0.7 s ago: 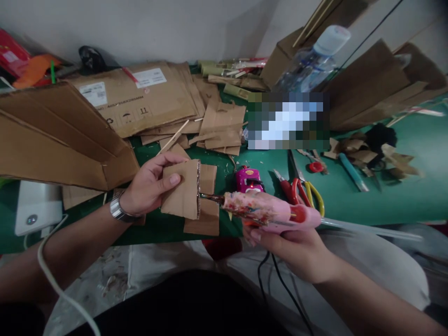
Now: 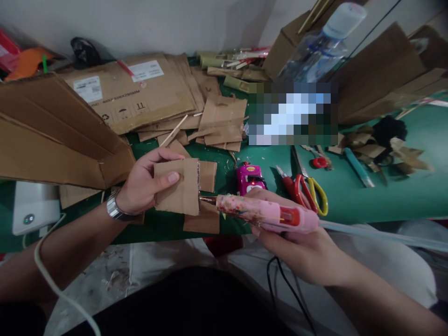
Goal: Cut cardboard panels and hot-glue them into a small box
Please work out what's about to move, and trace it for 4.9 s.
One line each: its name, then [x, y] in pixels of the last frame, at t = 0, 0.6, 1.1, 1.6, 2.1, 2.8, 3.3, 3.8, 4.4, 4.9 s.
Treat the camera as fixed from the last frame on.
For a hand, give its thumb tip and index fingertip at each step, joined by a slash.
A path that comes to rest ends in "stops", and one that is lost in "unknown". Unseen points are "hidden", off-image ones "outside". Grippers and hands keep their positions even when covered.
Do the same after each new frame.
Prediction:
pink hot glue gun: [266, 214] [282, 200] [265, 203] [235, 207] [231, 206] [226, 206] stops
small square cardboard panel: [177, 187] [173, 176] [168, 192] [164, 210] [164, 210] [164, 211] [164, 212] [169, 214] [189, 215] [191, 216]
left hand: [184, 174]/[179, 161] [175, 160]/[172, 153] [166, 185]/[155, 169] [166, 210]/[158, 192] [166, 208]/[159, 193] [168, 209]/[160, 194] [169, 208]/[161, 193] [176, 205]/[174, 195] [191, 207]/[184, 194] [189, 244]/[188, 188]
right hand: [253, 227]/[241, 222] [246, 219]/[252, 224] [228, 221]/[231, 210] [212, 222]/[216, 214] [212, 219]/[214, 218] [211, 219]/[205, 210] [211, 217]/[203, 205] [211, 218]/[204, 206] [213, 220]/[205, 210] [212, 221]/[203, 198]

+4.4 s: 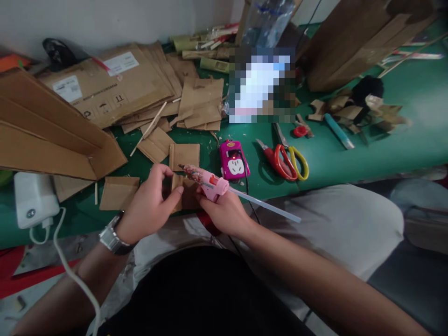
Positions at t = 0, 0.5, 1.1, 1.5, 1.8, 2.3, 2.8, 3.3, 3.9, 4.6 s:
small square cardboard panel: [176, 192] [177, 193] [166, 191] [159, 193] [149, 190] [151, 192] [155, 193] [158, 194] [161, 193] [162, 194]
left hand: [177, 185]/[170, 175] [179, 218]/[172, 168] [174, 209]/[167, 162] [170, 211]/[159, 170] [163, 209]/[146, 171] [162, 210]/[147, 174] [166, 211]/[156, 173] [169, 210]/[161, 172] [171, 209]/[166, 173] [171, 211]/[167, 173]
right hand: [198, 194]/[190, 186] [198, 196]/[187, 176] [197, 193]/[196, 191] [198, 193]/[196, 193] [197, 193]/[198, 195] [197, 192]/[198, 195] [195, 192]/[195, 195] [195, 193]/[193, 194] [195, 193]/[191, 192] [193, 193]/[188, 186]

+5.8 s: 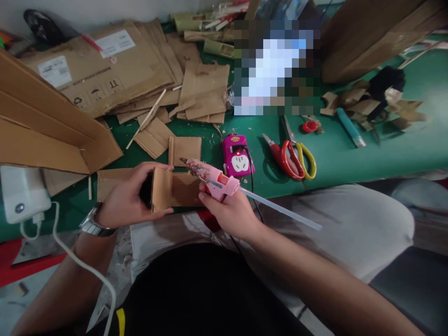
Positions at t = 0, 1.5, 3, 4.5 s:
pink hot glue gun: [216, 179] [206, 181] stops
right hand: [199, 193]/[198, 189] [195, 189]/[193, 199] [194, 188]/[186, 185] [199, 190]/[193, 191]

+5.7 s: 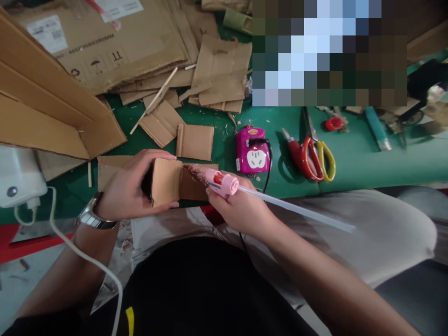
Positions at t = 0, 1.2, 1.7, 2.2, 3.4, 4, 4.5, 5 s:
pink hot glue gun: [216, 180] [216, 186] [215, 188] [215, 192] [215, 201] [215, 198] [214, 201] [221, 183]
right hand: [210, 188]/[205, 192] [212, 193]/[209, 195] [212, 196]/[197, 184] [212, 201]/[194, 188] [211, 207]/[193, 199] [206, 204]/[191, 193] [207, 207]/[190, 197] [210, 191]/[200, 181]

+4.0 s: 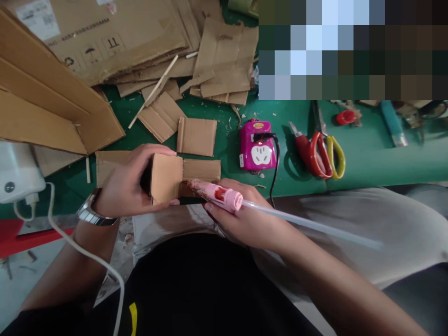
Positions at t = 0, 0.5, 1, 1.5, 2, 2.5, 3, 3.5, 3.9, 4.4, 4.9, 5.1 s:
pink hot glue gun: [217, 195] [216, 198] [223, 180] [219, 179] [218, 180] [218, 176] [217, 176] [218, 178] [218, 176] [219, 177] [219, 172] [218, 175]
left hand: [179, 201]/[173, 155] [179, 200]/[173, 155] [179, 201]/[174, 156] [178, 203]/[174, 157] [182, 203]/[181, 156] [184, 202]/[183, 157] stops
right hand: [207, 202]/[192, 190] [208, 205]/[191, 195] [212, 188]/[201, 178] [211, 187]/[201, 172] [212, 187]/[199, 177] [207, 183]/[198, 173] [205, 183]/[196, 177] [206, 184]/[198, 184] [206, 181]/[202, 189] [207, 184]/[197, 180] [206, 177]/[202, 185] [205, 182]/[199, 184]

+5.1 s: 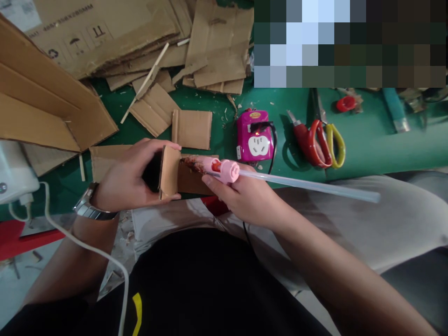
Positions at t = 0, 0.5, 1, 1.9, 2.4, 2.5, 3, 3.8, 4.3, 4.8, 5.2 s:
pink hot glue gun: [215, 168] [214, 182] [214, 186] [220, 178] [218, 179] [218, 180] [216, 190] [216, 193] [216, 196] [215, 197] [222, 187]
right hand: [202, 175]/[196, 177] [203, 190]/[186, 183] [203, 194]/[193, 193] [207, 187]/[193, 180] [205, 189]/[204, 195] [206, 190]/[204, 194] [206, 198]/[198, 194] [206, 201]/[188, 186] [205, 204]/[189, 190] [204, 206]/[186, 191] [210, 196]/[196, 190]

